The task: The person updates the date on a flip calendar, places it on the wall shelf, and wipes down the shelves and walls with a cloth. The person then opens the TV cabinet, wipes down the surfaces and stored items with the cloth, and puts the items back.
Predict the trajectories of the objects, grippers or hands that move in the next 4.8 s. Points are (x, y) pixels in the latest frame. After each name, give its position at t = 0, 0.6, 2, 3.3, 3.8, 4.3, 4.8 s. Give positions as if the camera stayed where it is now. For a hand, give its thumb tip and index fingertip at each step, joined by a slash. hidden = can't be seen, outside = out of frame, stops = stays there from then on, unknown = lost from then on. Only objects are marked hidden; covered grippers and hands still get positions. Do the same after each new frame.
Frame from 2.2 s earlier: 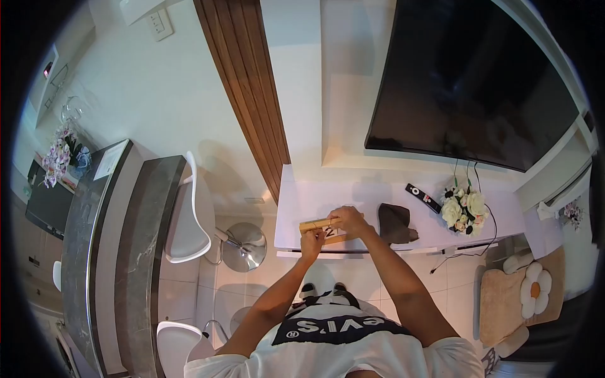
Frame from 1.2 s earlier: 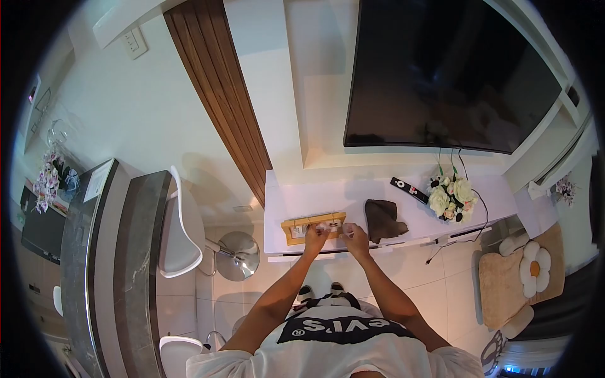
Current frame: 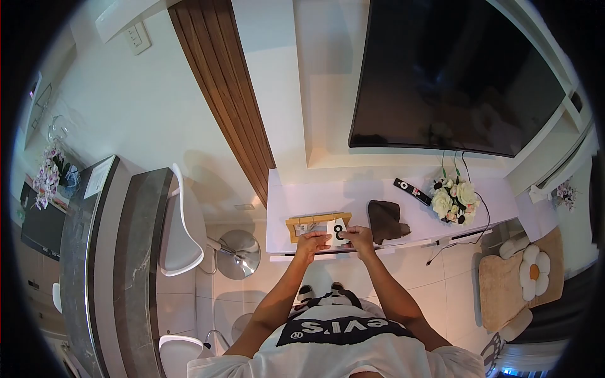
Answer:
right hand: (340, 233)/(343, 231) (346, 217)/(342, 218) (336, 236)/(342, 224) (340, 227)/(341, 223) (343, 228)/(347, 223) (343, 226)/(346, 227) (336, 245)/(333, 222)

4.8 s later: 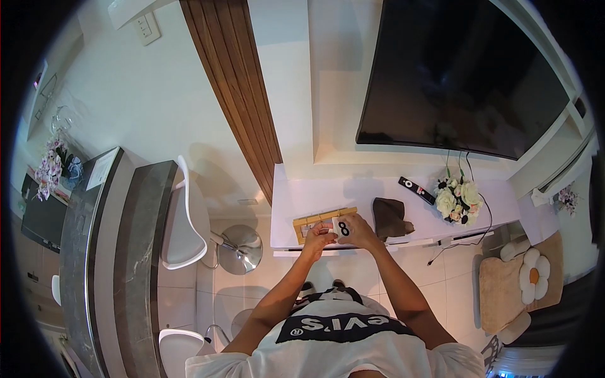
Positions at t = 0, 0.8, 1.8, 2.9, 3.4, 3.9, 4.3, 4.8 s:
left hand: (335, 235)/(333, 227) (338, 233)/(329, 220) (326, 251)/(321, 243) (324, 222)/(331, 214) (325, 225)/(331, 215) (323, 225)/(331, 213) (323, 228)/(331, 212) (305, 225)/(310, 214)
right hand: (341, 241)/(339, 218) (349, 231)/(346, 225) (335, 207)/(338, 208) (336, 224)/(334, 211) (338, 224)/(335, 213) (335, 224)/(335, 211) (335, 226)/(334, 212) (319, 226)/(319, 213)

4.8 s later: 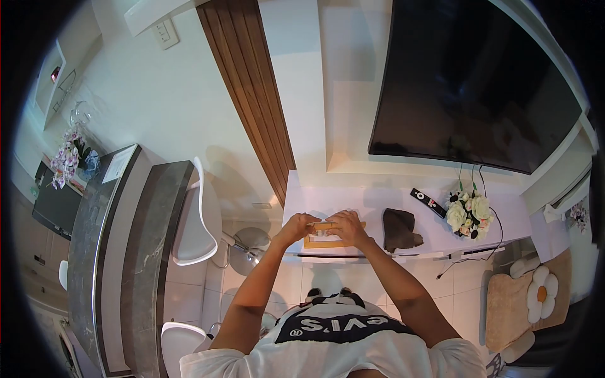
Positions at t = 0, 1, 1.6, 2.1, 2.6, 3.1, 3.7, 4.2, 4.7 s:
left hand: (313, 232)/(319, 221) (317, 231)/(320, 222) (305, 241)/(301, 220) (302, 231)/(300, 228) stops
right hand: (327, 234)/(328, 221) (327, 233)/(328, 225) (355, 233)/(359, 218) (363, 228)/(362, 221) stops

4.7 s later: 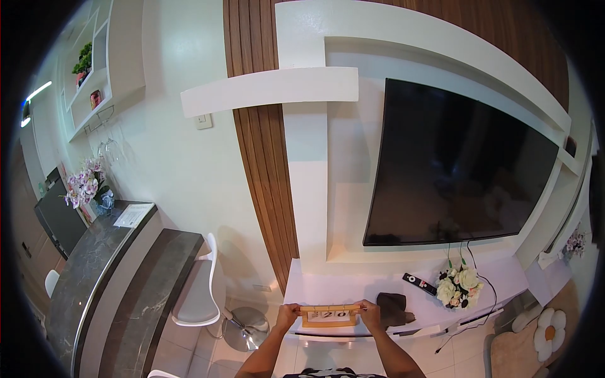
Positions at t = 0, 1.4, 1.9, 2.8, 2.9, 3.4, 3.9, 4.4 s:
wooden flip calendar: (329, 315) (329, 315) (322, 308) (328, 288) (329, 289) (334, 294) stops
left hand: (302, 312)/(301, 309) (301, 312)/(302, 308) (291, 304)/(291, 299) (280, 282)/(275, 272) stops
right hand: (356, 310)/(356, 304) (355, 310)/(356, 305) (353, 303)/(354, 296) (376, 275)/(379, 264) (377, 278)/(380, 268) (386, 283)/(391, 276) (391, 283)/(397, 277) (391, 285)/(400, 275)

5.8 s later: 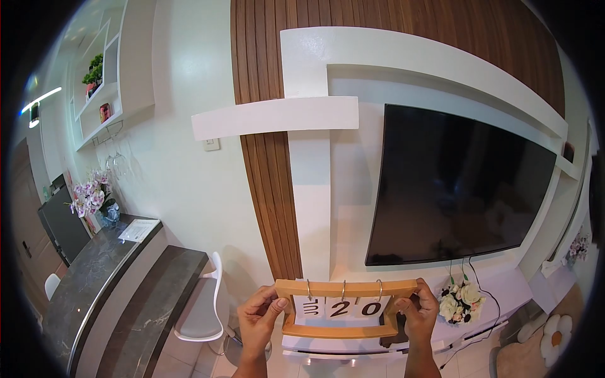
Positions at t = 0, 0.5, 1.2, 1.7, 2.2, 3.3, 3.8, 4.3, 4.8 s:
wooden flip calendar: (341, 308) (344, 305) (345, 302) (347, 302) (341, 301) (268, 36) (276, 71) stops
left hand: (285, 301)/(284, 287) (290, 308)/(290, 294) (290, 304)/(292, 292) (291, 302)/(293, 293) (288, 300)/(288, 297) (215, 57)/(221, 60) (236, 81)/(238, 85) (250, 51)/(252, 46) (253, 55)/(254, 49)
right hand: (396, 300)/(402, 292) (399, 296)/(404, 290) (399, 293)/(405, 287) (401, 293)/(408, 287) (397, 295)/(405, 285) (324, 31)/(328, 36) (315, 69)/(320, 72) (276, 43)/(277, 33) (284, 48)/(284, 44)

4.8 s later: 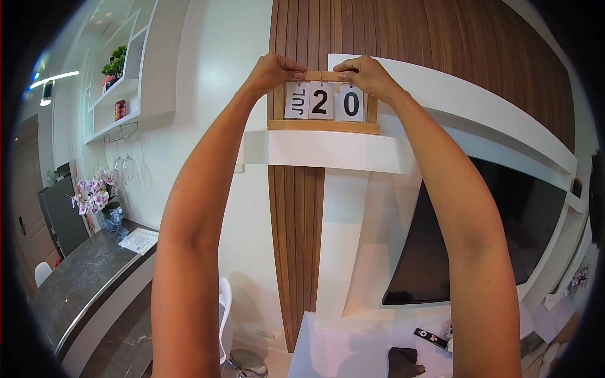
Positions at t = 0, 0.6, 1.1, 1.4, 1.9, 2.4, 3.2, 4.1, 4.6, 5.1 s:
wooden flip calendar: (323, 102) (325, 103) (326, 103) (327, 103) (327, 102) (323, 101) (279, 68) (250, 69) (301, 77) (267, 66)
dark brown cloth: (404, 362) (404, 362) (404, 362) (404, 362) (402, 362) (405, 341) (369, 56) (286, 124) (384, 133) (327, 125)
left hand: (302, 76)/(302, 69) (322, 78)/(323, 68) unknown

